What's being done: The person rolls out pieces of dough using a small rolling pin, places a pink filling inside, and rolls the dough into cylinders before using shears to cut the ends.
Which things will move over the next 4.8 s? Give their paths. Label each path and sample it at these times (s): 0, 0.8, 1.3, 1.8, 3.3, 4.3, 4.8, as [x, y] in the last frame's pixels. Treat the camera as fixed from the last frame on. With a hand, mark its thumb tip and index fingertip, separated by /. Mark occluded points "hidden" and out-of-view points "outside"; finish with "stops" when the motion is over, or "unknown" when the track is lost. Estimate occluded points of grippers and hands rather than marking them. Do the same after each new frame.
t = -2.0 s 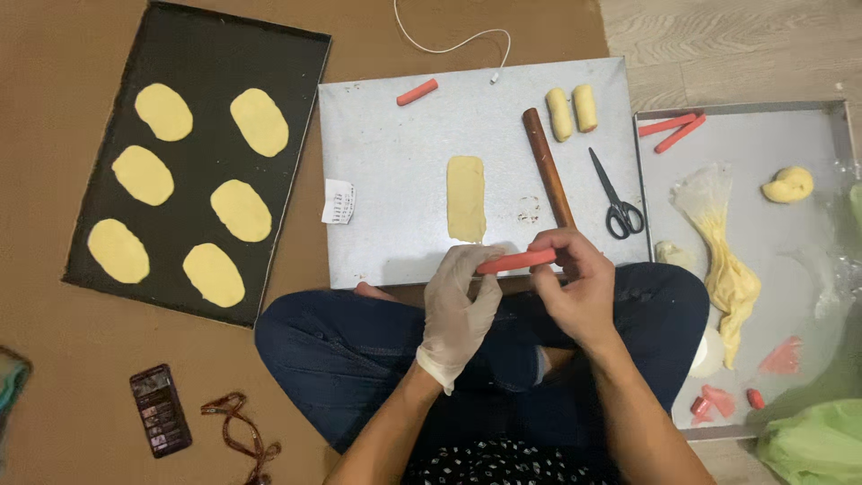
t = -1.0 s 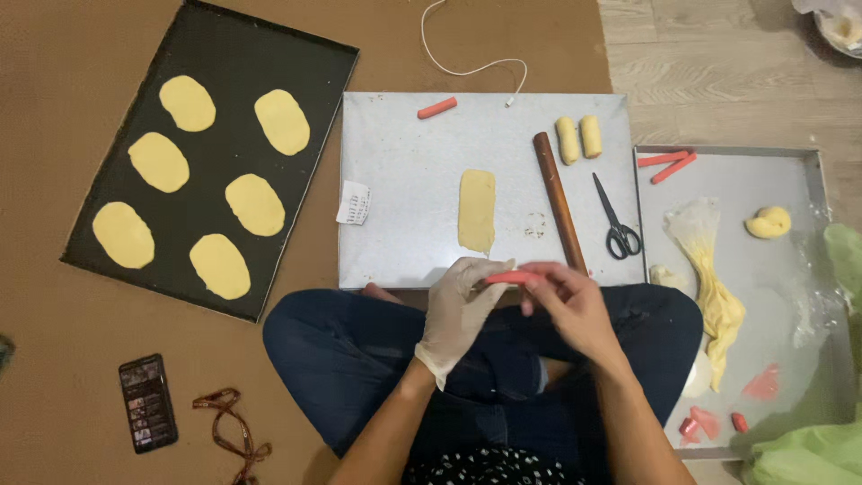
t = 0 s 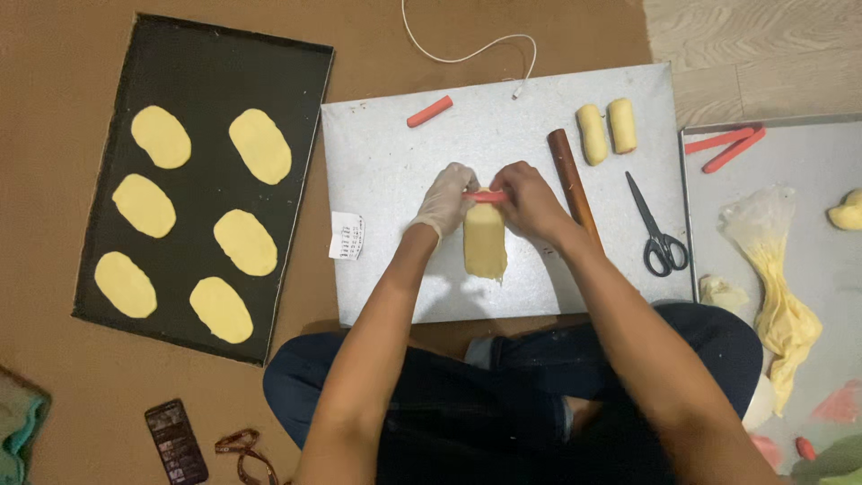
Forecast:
yellow dough piece: [485, 238] [485, 240] [482, 245] [484, 241] [488, 232] [485, 264] [485, 264]
left hand: [475, 201]/[476, 188] [480, 254]/[479, 224] [479, 305]/[470, 260] [492, 299]/[471, 285] [489, 264]/[482, 254] [479, 272]/[484, 248] [479, 302]/[471, 288]
right hand: [492, 201]/[490, 189] [501, 250]/[495, 220] [498, 304]/[496, 269] [497, 282]/[494, 248] [493, 262]/[485, 243] [499, 282]/[493, 254] [493, 311]/[487, 301]

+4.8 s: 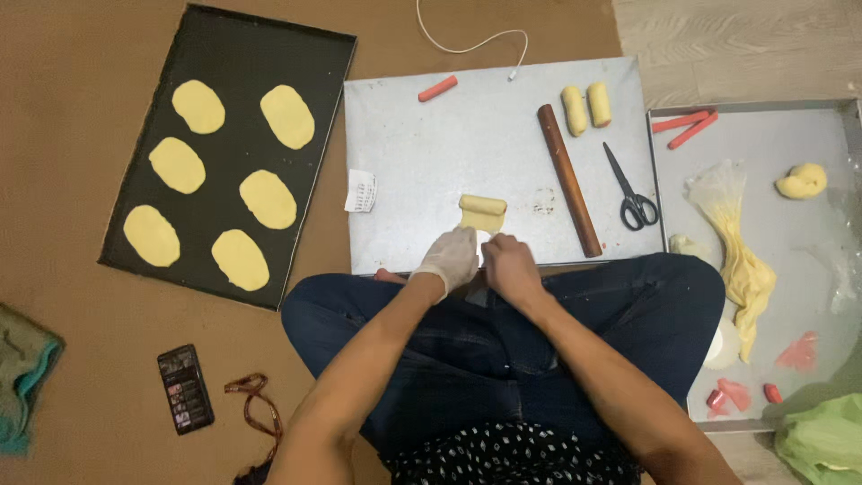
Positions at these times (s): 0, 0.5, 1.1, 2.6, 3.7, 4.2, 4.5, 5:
yellow dough piece: [482, 212] [484, 218] [484, 225] [673, 62] [627, 98] stops
left hand: [475, 253]/[469, 242] [477, 242]/[479, 235] [476, 269]/[478, 220] [440, 198]/[442, 191] [449, 207]/[445, 183] [439, 108]/[434, 110] [443, 97]/[442, 64] [474, 123]/[468, 74]
right hand: [488, 256]/[483, 250] [494, 248]/[485, 234] [483, 269]/[487, 229] [656, 71]/[693, 51] [674, 238]/[671, 248] [663, 226]/[656, 246] [659, 215]/[648, 238] [659, 217]/[653, 237]

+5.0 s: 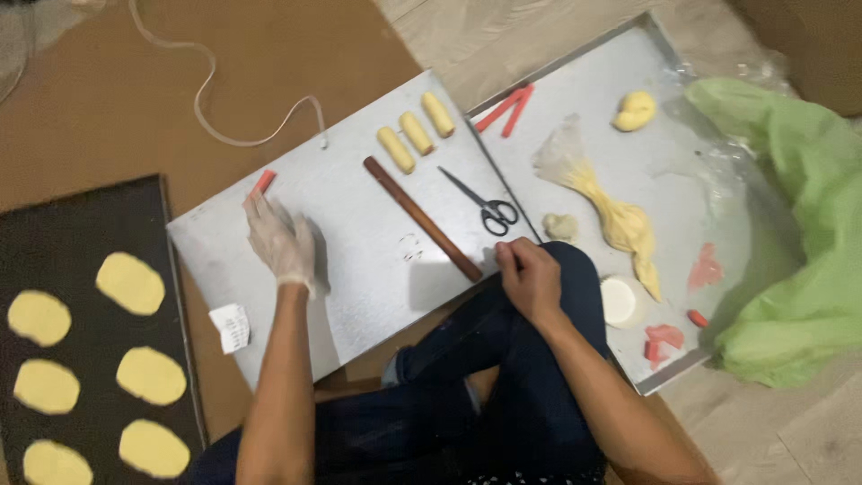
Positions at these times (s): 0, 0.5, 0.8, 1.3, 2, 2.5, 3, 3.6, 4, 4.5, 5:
yellow dough piece: [634, 110] [634, 110] [633, 110] [540, 172] [339, 338] [315, 361] [315, 361] [339, 296] [352, 288] [361, 268] [361, 268]
wooden rolling pin: [423, 218] [423, 218] [423, 218] [423, 218] [423, 218] [423, 218] [423, 218] [428, 223] [408, 233] [352, 265] [341, 240]
left hand: [299, 222]/[262, 186] [377, 270]/[349, 243] [375, 268]/[352, 241] [364, 278]/[365, 260] [338, 291]/[335, 279] [308, 310]/[314, 302] [327, 307]/[317, 295] [387, 311]/[347, 291] [375, 304]/[342, 271] [316, 268]/[283, 249] [300, 232]/[264, 213]
right hand: [500, 244]/[506, 262] [610, 153]/[635, 125] [634, 129]/[640, 83] [553, 167]/[546, 165] [399, 308]/[405, 297] [404, 301]/[402, 294] [378, 278]/[381, 260] [422, 256]/[426, 231] [417, 265]/[415, 239] [347, 257]/[339, 234] [327, 220]/[326, 188]

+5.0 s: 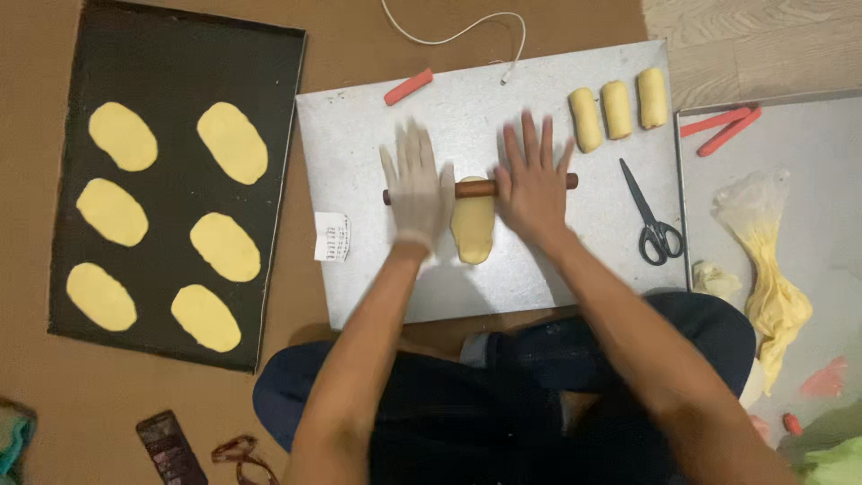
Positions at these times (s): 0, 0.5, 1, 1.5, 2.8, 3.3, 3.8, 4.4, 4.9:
wooden rolling pin: [480, 189] [476, 171] [482, 222] [477, 271] [480, 265] [481, 303] [486, 221] [484, 163] [481, 155]
left hand: [450, 164]/[423, 126] [454, 201]/[437, 156] [468, 232]/[448, 188] [452, 250]/[435, 207] [449, 255]/[430, 212] [440, 323]/[432, 274] [449, 211]/[423, 175] [442, 106]/[427, 78] [477, 138]/[437, 102]
right hand: [496, 166]/[504, 128] [500, 188]/[506, 155] [502, 245]/[513, 214] [485, 265]/[504, 231] [489, 262]/[504, 225] [496, 323]/[504, 285] [505, 205]/[508, 176] [503, 95]/[510, 73] [482, 159]/[492, 125]

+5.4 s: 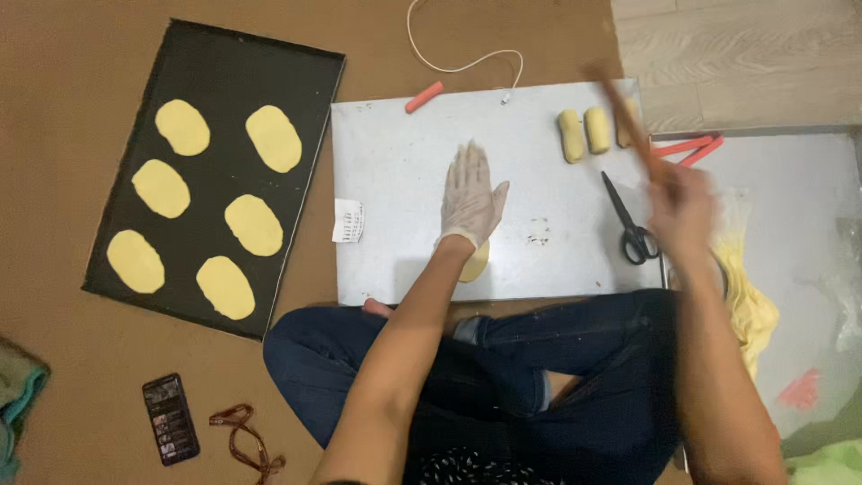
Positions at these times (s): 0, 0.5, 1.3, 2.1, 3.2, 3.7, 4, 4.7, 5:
yellow dough piece: [475, 259] [471, 220] [472, 267] [471, 209] [474, 211] [470, 214] [469, 205] stops
wooden rolling pin: [644, 148] [746, 256] [742, 246] stops
left hand: [507, 185]/[481, 151] [462, 181]/[466, 169] [472, 269]/[478, 248] [474, 278]/[461, 253] [473, 273]/[474, 260] [469, 242]/[463, 217] [468, 234]/[454, 201] [463, 198]/[462, 165] [464, 253]/[458, 217]
right hand: [651, 188]/[664, 169] [742, 257]/[767, 242] [490, 266]/[480, 249] [490, 276]/[488, 251] [489, 276]/[487, 259] [492, 238]/[490, 218] [464, 223]/[479, 199] [484, 189]/[467, 166] [485, 236]/[482, 206]

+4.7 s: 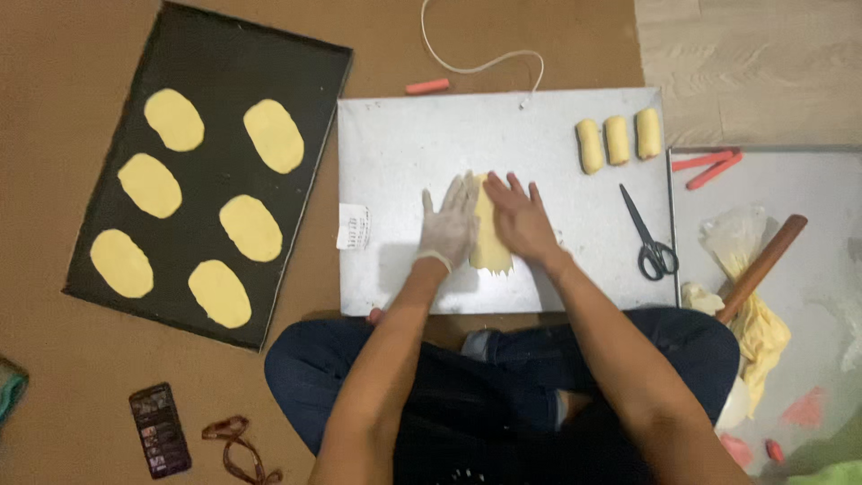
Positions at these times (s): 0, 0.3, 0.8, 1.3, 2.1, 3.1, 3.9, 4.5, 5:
pink sausage stick: [427, 86] [427, 86] [427, 86] [427, 86] [427, 86] [427, 64] [514, 276] [488, 183] [488, 189]
left hand: [478, 218]/[479, 183] [478, 277]/[473, 238] [487, 302]/[470, 261] [490, 265]/[481, 227] [490, 265]/[482, 227] [438, 54]/[431, 71] [507, 279]/[497, 259] [480, 185]/[480, 173] [482, 195]/[489, 181]
right hand: [501, 210]/[484, 185] [502, 260]/[499, 228] [497, 231]/[506, 215] [532, 189]/[526, 183] [534, 193]/[532, 194] [737, 285]/[733, 271] [510, 287]/[505, 271] [495, 189]/[496, 177] [494, 191]/[486, 180]

